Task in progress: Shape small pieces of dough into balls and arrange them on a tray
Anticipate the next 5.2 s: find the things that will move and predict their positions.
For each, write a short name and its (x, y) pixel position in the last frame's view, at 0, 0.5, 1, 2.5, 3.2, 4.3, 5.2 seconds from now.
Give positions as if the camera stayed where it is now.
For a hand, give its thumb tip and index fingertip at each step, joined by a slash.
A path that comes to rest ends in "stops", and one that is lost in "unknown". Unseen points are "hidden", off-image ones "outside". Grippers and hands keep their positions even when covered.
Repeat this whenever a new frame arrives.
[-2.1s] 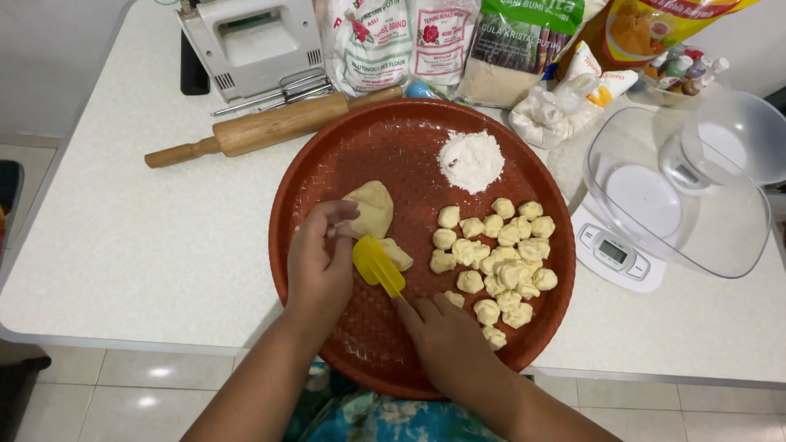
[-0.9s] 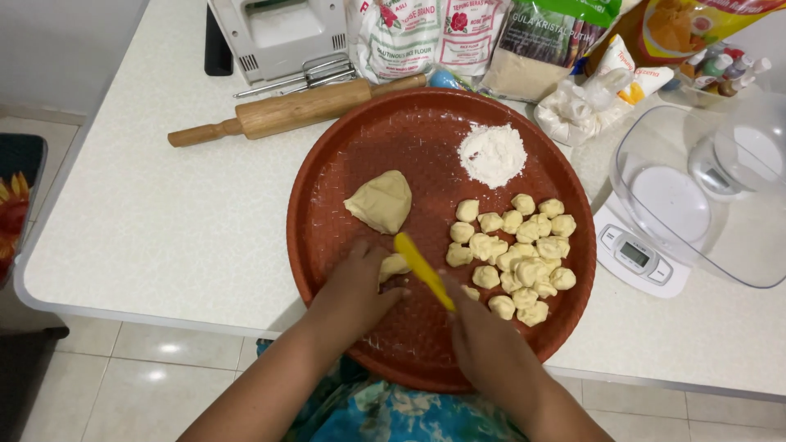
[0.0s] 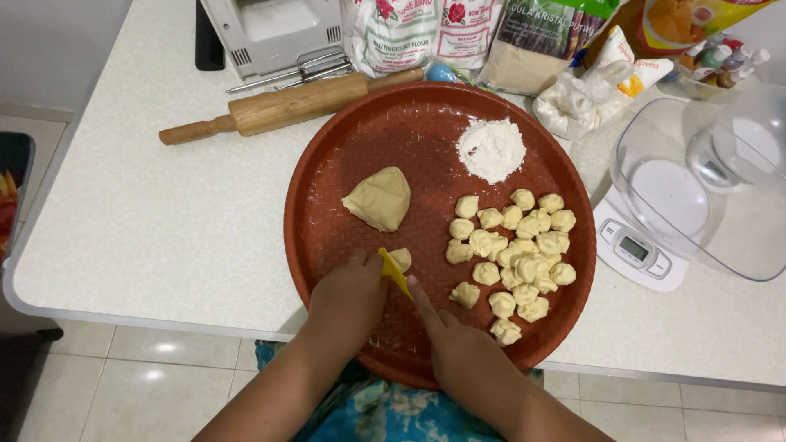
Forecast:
yellow plastic spatula: (397, 273) (389, 264) (404, 282) (770, 127) outside (463, 279) (698, 166)
small dough ball: (400, 259) (400, 259) (400, 259) (717, 162) (699, 204) (699, 204) (685, 204)
irregular scrap of dough: (383, 266) (377, 266) (371, 266) (353, 213) (374, 226) (384, 237) (399, 257)
left hand: (379, 277)/(377, 275) (382, 271)/(377, 260) (371, 270)/(363, 273) (348, 208)/(349, 203) (380, 223)/(368, 193) (391, 238)/(391, 230) (401, 264)/(419, 256)
right hand: (439, 345)/(413, 278) (434, 333)/(404, 267) (454, 355)/(422, 288) (708, 171)/(737, 173) outside/(781, 168) (476, 300)/(465, 282) (683, 214)/(698, 210)

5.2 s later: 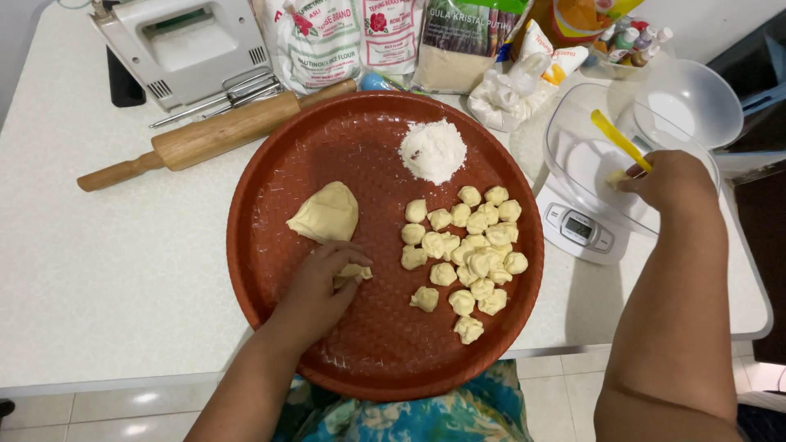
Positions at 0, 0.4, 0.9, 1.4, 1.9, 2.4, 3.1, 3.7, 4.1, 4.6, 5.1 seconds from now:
yellow plastic spatula: (624, 142) (698, 109) (405, 226) (391, 198) (314, 252) (333, 312) (540, 184) (357, 270) (349, 267) (340, 263) (338, 258)
small dough ball: (617, 179) (619, 153) (351, 265) (232, 245) (181, 248) (346, 272) (518, 220) stops
irregular scrap of dough: (352, 271) (344, 268) (344, 268) (344, 268) (344, 268) (347, 267) (350, 265) (342, 270) (341, 270) stops
left hand: (355, 277)/(372, 267) (340, 256)/(342, 238) (381, 265)/(376, 246) (254, 243)/(247, 225) (198, 233)/(176, 228) (293, 239)/(344, 223) (348, 275)/(345, 253) (347, 273)/(341, 261) (346, 277)/(337, 264) (340, 275)/(332, 265) (336, 277)/(332, 262)
right hand: (617, 189)/(630, 183) (632, 160)/(639, 150) (374, 270)/(378, 256) (366, 252)/(370, 241) (354, 265)/(338, 249) (351, 298)/(345, 254) (521, 207)/(540, 201) (413, 333)/(375, 268) (408, 329)/(366, 266) (398, 322)/(357, 265) (389, 316)/(355, 257)

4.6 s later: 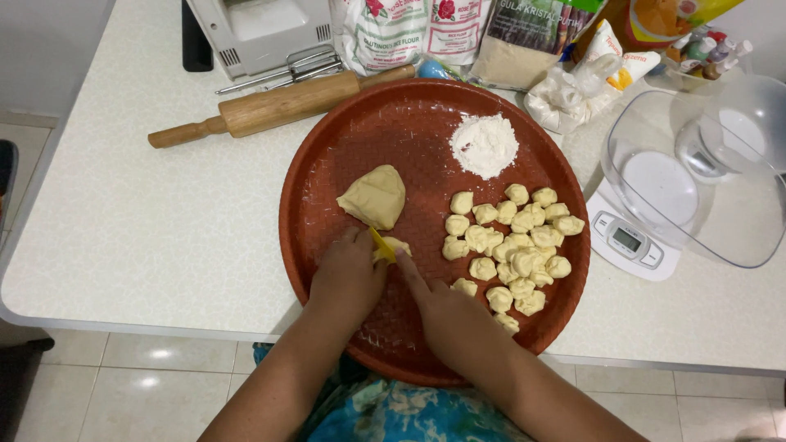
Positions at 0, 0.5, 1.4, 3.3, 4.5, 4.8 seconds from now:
yellow plastic spatula: (384, 247) (383, 242) (414, 247) hidden (673, 165) (440, 242)
small dough ball: (399, 248) (399, 248) (426, 272) (657, 182) stops
irregular scrap of dough: (378, 255) (377, 257) hidden (403, 255) stops
left hand: (381, 259)/(374, 249) (378, 261)/(374, 246) (418, 266)/(428, 247) (383, 234)/(381, 221) (406, 264)/(413, 240) (410, 257)/(412, 245)
right hand: (436, 312)/(401, 252) (427, 305)/(400, 243) (422, 284)/(424, 260) outside (622, 183)/(612, 177) (452, 264)/(439, 243)

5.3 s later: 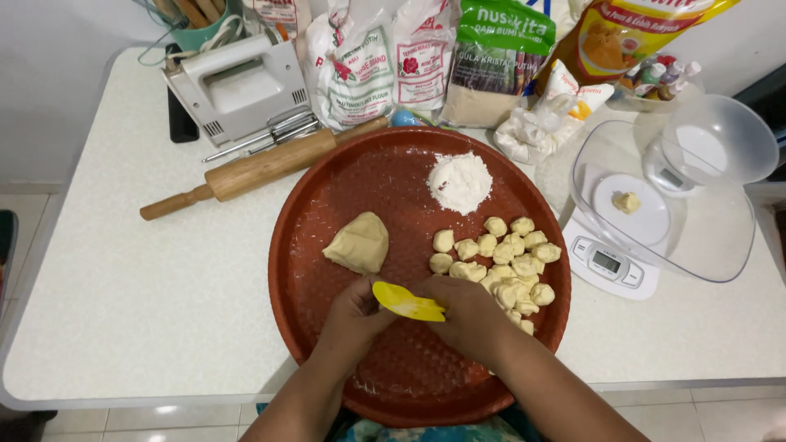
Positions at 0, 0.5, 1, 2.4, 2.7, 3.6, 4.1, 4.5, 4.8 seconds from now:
yellow plastic spatula: (415, 306) (462, 285) (644, 162) (660, 163) (650, 162) (413, 342) (438, 332) (449, 318) (403, 348)
left hand: (404, 304)/(399, 292) (397, 303)/(388, 299) (387, 291)/(380, 288) (394, 292)/(394, 279) (397, 293)/(391, 284) (413, 319)/(410, 297) (408, 315)/(407, 303) (413, 317)/(409, 299) (415, 317)/(409, 304)
right hand: (423, 316)/(409, 298) (466, 303)/(462, 267) (636, 202)/(648, 195) (654, 201)/(653, 188) (642, 198)/(650, 185) (436, 326)/(411, 295) (446, 336)/(432, 314) (455, 329)/(437, 299) (439, 334)/(418, 308)

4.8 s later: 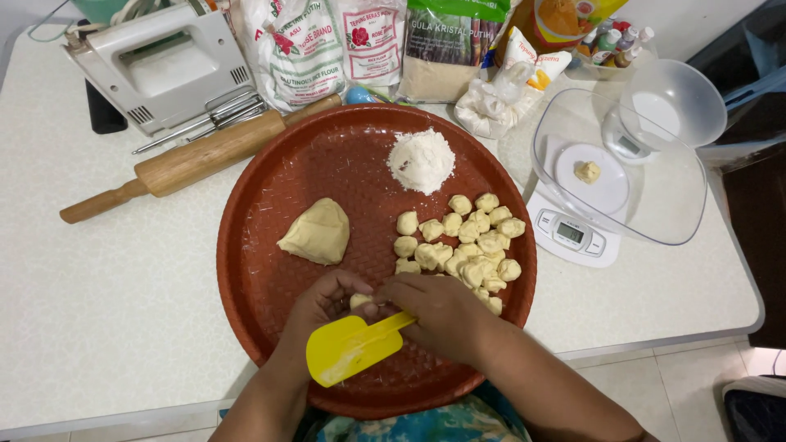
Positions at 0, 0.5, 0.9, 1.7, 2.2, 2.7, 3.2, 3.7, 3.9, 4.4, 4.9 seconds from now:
yellow plastic spatula: (365, 343) (539, 177) (603, 126) (760, 77) (743, 81) (725, 89) (581, 147) (729, 121) (704, 154) (417, 357) (480, 276)
small dough ball: (587, 171) (587, 171) (587, 171) (587, 171) (587, 171) (587, 171) (584, 174) (640, 144) (611, 189) (511, 283) (433, 356)
irregular scrap of dough: (361, 301) (339, 292) (339, 290) (337, 290) (337, 290) (336, 287) (324, 283) (312, 278) (312, 277) (283, 270) (340, 306)
left hand: (374, 310)/(367, 296) (350, 292)/(343, 285) (350, 292)/(342, 285) (348, 293)/(341, 275) (350, 293)/(344, 276) (348, 288)/(349, 276) (329, 279)/(325, 263) (312, 272)/(314, 261) (310, 270)/(312, 258) (287, 265)/(288, 247) (345, 295)/(353, 299)
right hand: (402, 325)/(377, 300) (539, 205)/(531, 186) (597, 168)/(599, 164) (713, 111)/(697, 116) (698, 123)/(682, 117) (686, 128)/(675, 122) (578, 180)/(600, 159) (661, 147)/(649, 130) (612, 197)/(605, 180) (451, 357)/(416, 337) (488, 302)/(474, 277)

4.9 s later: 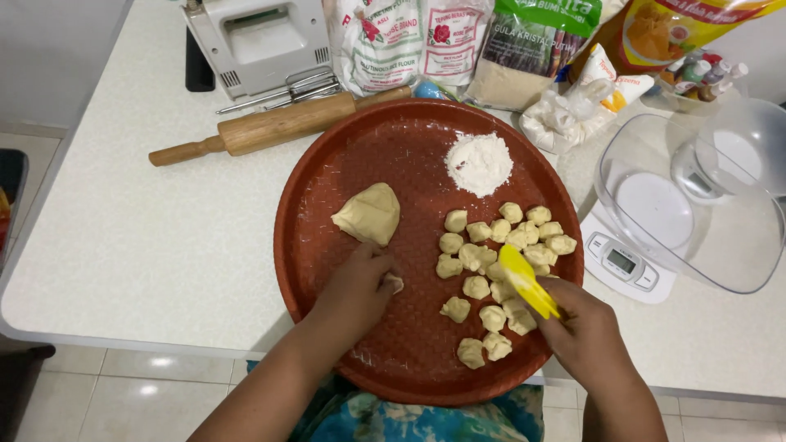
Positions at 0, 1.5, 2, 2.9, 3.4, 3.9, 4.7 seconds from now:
yellow plastic spatula: (529, 284) (461, 245) (444, 217) (358, 194) (389, 192) (366, 213) (385, 222)
large lump of dough: (368, 214) (373, 189) (380, 204) (373, 202) (371, 207) (372, 201) (377, 205)
irregular scrap of dough: (393, 284) (341, 247) hidden hidden hidden hidden hidden
left hand: (395, 276)/(401, 282) (372, 179)/(370, 149) (384, 225)/(368, 216) (360, 226)/(354, 216) (360, 226)/(352, 211) (361, 225)/(358, 217) (358, 225)/(351, 220)
right hand: (533, 311)/(523, 284) (473, 286)/(465, 279) (468, 269)/(467, 217) (386, 239)/(376, 192) (430, 249)/(406, 193) (407, 271)/(382, 221) (435, 283)/(408, 235)

